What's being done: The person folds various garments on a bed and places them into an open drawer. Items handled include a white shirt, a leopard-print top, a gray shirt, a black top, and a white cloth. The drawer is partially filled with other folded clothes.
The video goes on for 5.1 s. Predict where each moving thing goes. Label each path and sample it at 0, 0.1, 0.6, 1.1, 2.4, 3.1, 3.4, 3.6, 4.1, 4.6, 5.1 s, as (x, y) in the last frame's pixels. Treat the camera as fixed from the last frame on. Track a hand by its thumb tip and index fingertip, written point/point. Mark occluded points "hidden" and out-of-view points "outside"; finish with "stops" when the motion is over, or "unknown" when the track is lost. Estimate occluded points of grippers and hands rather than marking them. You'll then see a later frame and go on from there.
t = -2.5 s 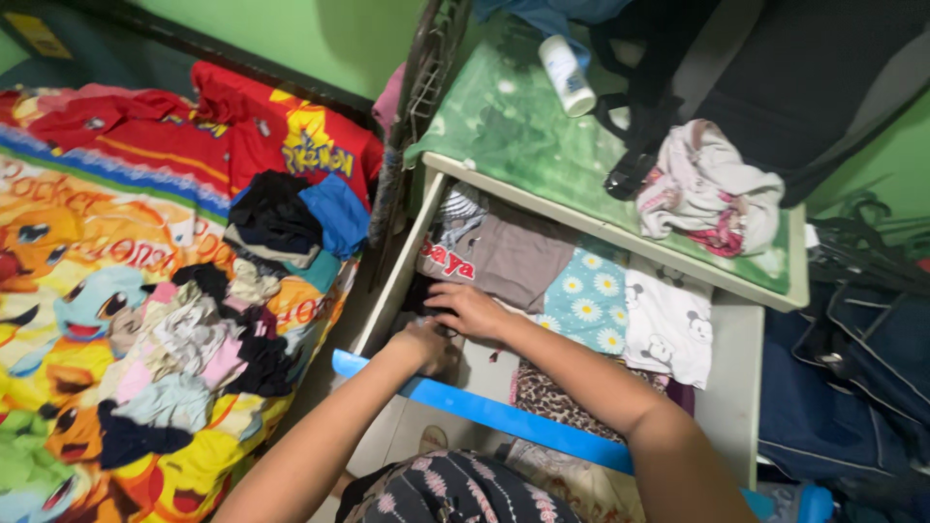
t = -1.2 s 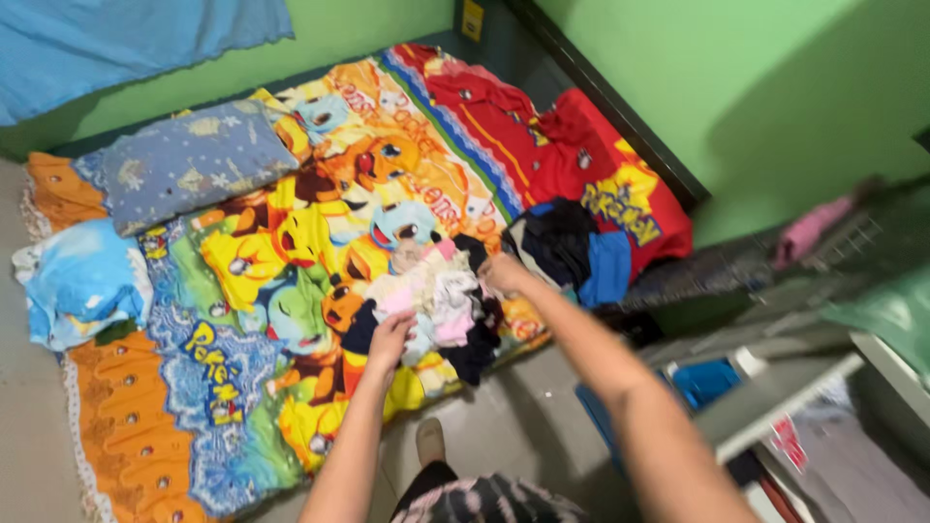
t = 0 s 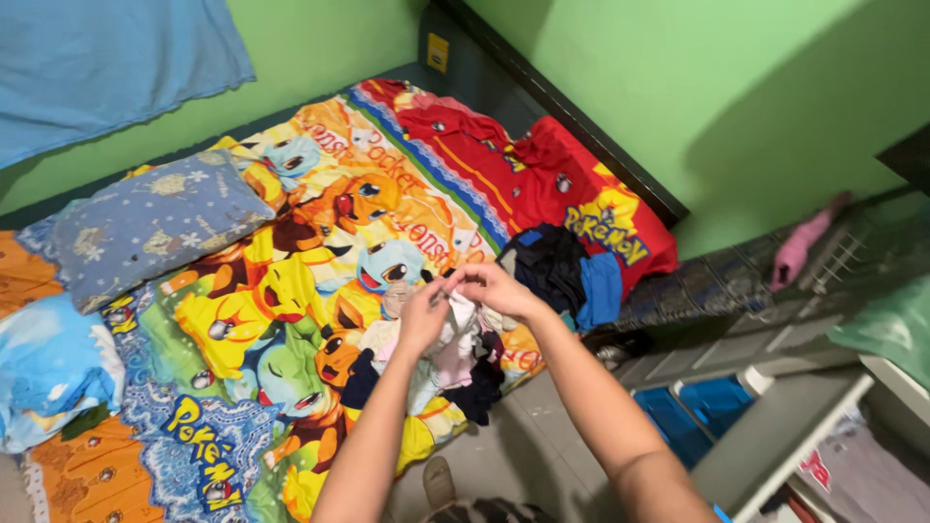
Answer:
white underwear: (458, 312) (460, 325) (475, 309) (462, 330) (460, 317) (474, 292) (475, 321) (487, 307) (478, 319) (473, 325) (481, 324)
left hand: (444, 295)/(443, 277) (438, 294)/(440, 284) (413, 313)/(419, 302) (418, 291)/(427, 267) (377, 291)/(382, 287) (448, 331)/(443, 284) (425, 326)/(443, 290) (424, 326)/(428, 319) (418, 339)/(438, 341) (461, 304)/(471, 285) (476, 302)/(468, 301)
right hand: (460, 293)/(452, 290) (481, 295)/(471, 294) (552, 317)/(543, 280) (536, 323)/(523, 320) (540, 329)/(552, 325) (552, 307)/(557, 285) (563, 299)/(552, 300) (567, 292)/(555, 293) (569, 293)/(552, 289) (464, 328)/(474, 307) (502, 295)/(512, 286)

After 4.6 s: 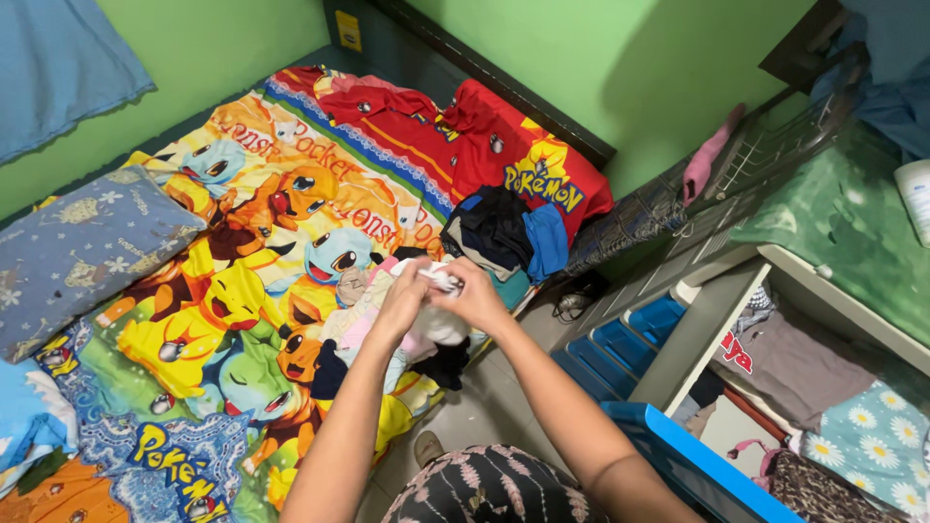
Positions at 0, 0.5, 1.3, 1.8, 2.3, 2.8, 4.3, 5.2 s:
white underwear: (440, 298) (448, 296) (597, 280) (778, 376) (706, 447) (738, 465) (712, 450) (726, 449)
left hand: (425, 279)/(432, 260) (440, 276)/(433, 277) (533, 250)/(552, 239) (678, 328)/(685, 324) (670, 333)/(681, 332) (663, 328)/(671, 327) (616, 426)/(627, 433) (662, 419)/(661, 412)
right hand: (431, 302)/(438, 281) (464, 265)/(472, 254) (578, 244)/(562, 236) (735, 342)/(714, 333) (647, 435)/(645, 419) (668, 460)/(659, 430) (688, 439)/(679, 416) (719, 416)/(724, 415)

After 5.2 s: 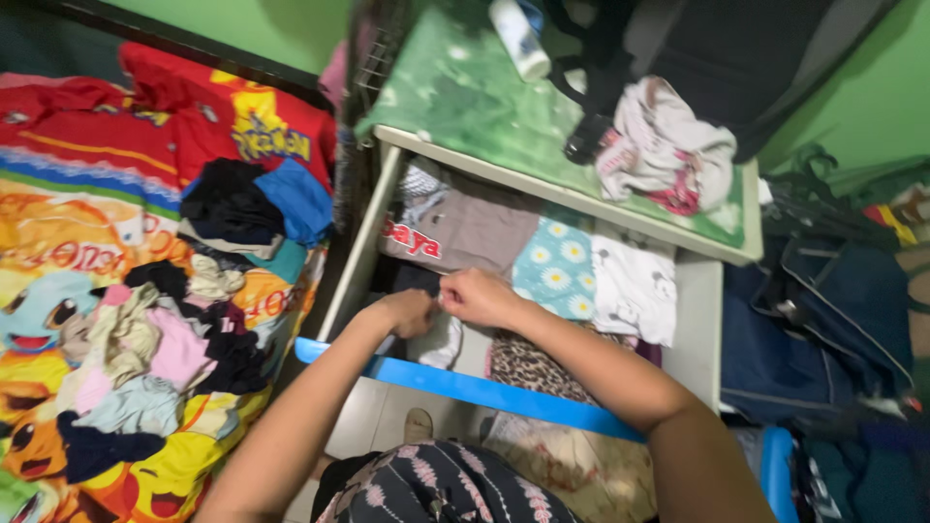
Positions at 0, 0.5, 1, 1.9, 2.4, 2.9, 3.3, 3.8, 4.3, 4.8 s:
plain cream underwear: (215, 278) (215, 278) (215, 278) (224, 272) (109, 274) (58, 299) (99, 331) (82, 305) (143, 303) (198, 275)
left hand: (426, 325)/(430, 319) (222, 287)/(228, 272) (120, 367)/(124, 353) (165, 332)/(168, 324) (94, 297)/(64, 305) outside (24, 282)/(35, 279) (29, 332)/(19, 317) outside/(17, 306) (83, 321)/(101, 308)
right hand: (449, 302)/(454, 298) (231, 268)/(246, 263) (195, 289)/(198, 287) (226, 298)/(227, 284) (116, 254)/(98, 243) (113, 222)/(109, 225) (126, 330)/(108, 318) (140, 265)/(136, 261) (203, 256)/(200, 251) (280, 237)/(283, 228)

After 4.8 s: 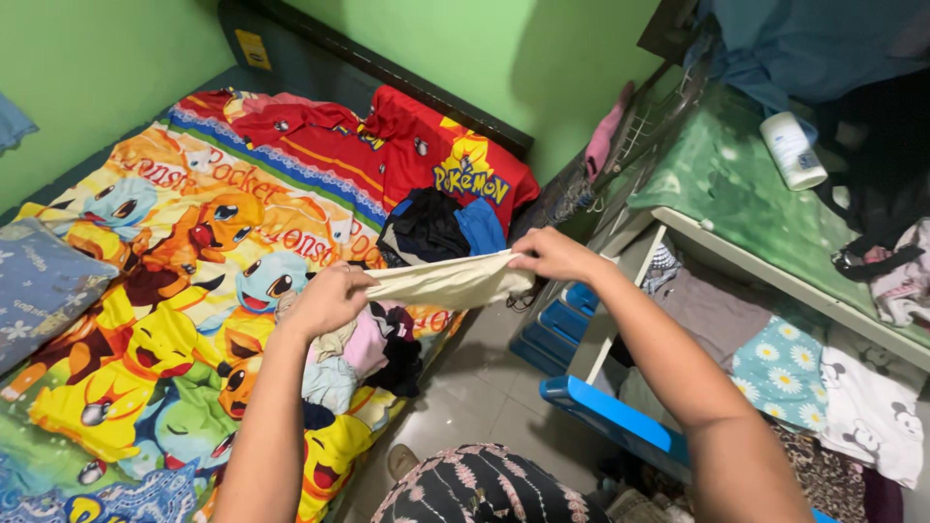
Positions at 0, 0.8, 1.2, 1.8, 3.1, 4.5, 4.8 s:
plain cream underwear: (448, 282) (447, 279) (421, 299) (445, 281) (490, 288) (731, 347) (740, 359)
left hand: (363, 296)/(373, 289) (377, 292)/(377, 270) (436, 276)/(437, 262) (430, 246)/(431, 242) (445, 246)/(463, 245) (645, 267)/(664, 257) (701, 380)/(739, 314)
right hand: (515, 267)/(515, 259) (519, 241)/(533, 245) (445, 281)/(444, 276) (442, 270)/(451, 267) (524, 305)/(512, 316) (865, 394)/(881, 388) (839, 370)/(862, 355)

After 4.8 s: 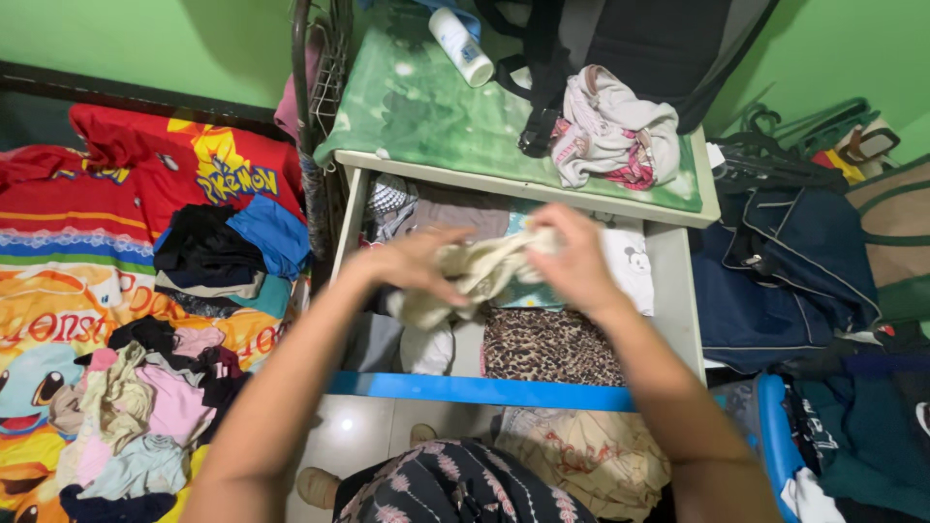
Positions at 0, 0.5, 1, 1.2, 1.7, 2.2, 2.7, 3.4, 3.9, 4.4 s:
plain cream underwear: (468, 273) (462, 262) (427, 259) (417, 272) (458, 290) (461, 275) (448, 261) (455, 269) (469, 265) (457, 267)
left hand: (456, 304)/(468, 230) (470, 216)/(495, 216) (358, 205)/(387, 194) (351, 221)/(379, 210) (436, 311)/(431, 256) (388, 301)/(424, 285) (431, 259)/(429, 246) (445, 238)/(441, 239) (443, 243)/(456, 236) (430, 252)/(448, 246)
right hand: (529, 249)/(535, 229) (481, 296)/(468, 247) (536, 268)/(516, 259) (532, 288)/(528, 285) (523, 258)/(527, 225) (552, 258)/(535, 259) (489, 264)/(475, 253) (480, 243)/(490, 234) (485, 248)/(474, 241) (473, 251)/(458, 242)

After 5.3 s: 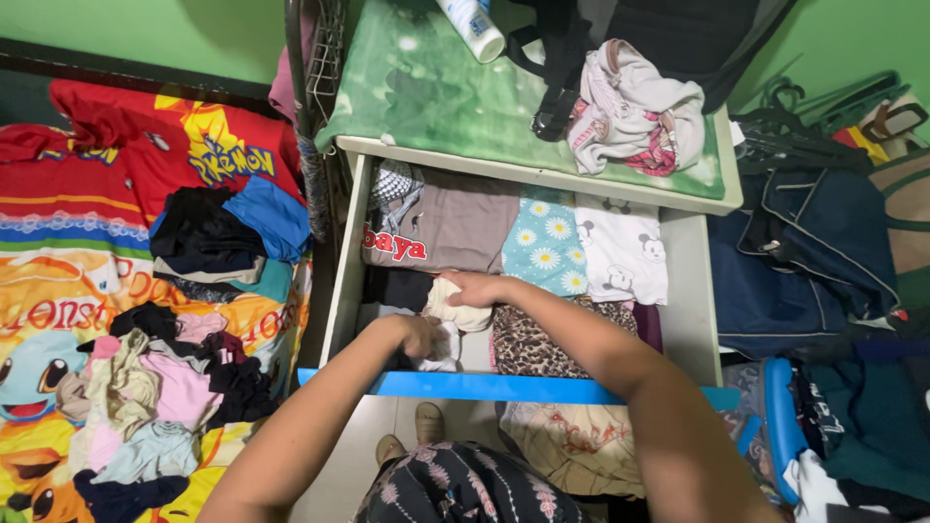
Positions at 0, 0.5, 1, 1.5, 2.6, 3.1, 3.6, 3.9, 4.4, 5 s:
plain cream underwear: (458, 304) (450, 299) (440, 294) (440, 294) (440, 294) (440, 294) (440, 294) (440, 294) hidden hidden
patterned pale yellow underwear: (121, 386) (121, 386) (121, 386) (121, 386) (122, 391) (126, 383) (55, 420) (130, 375) (76, 413) (208, 383)
left hand: (429, 360)/(448, 337) (417, 354)/(444, 333) (399, 273)/(407, 261) (197, 354)/(202, 340) (140, 429)/(122, 417) (105, 354)/(91, 345) outside/(10, 406) (55, 452)/(54, 470) (8, 447)/outside (168, 421)/(163, 437)
right hand: (444, 305)/(431, 278) (460, 319)/(424, 311) (429, 255)/(416, 254) (197, 333)/(186, 335) (135, 386)/(97, 383) (135, 365)/(110, 354) (105, 360)/(124, 390) (165, 326)/(197, 304) (202, 362)/(198, 341) (241, 327)/(254, 295)

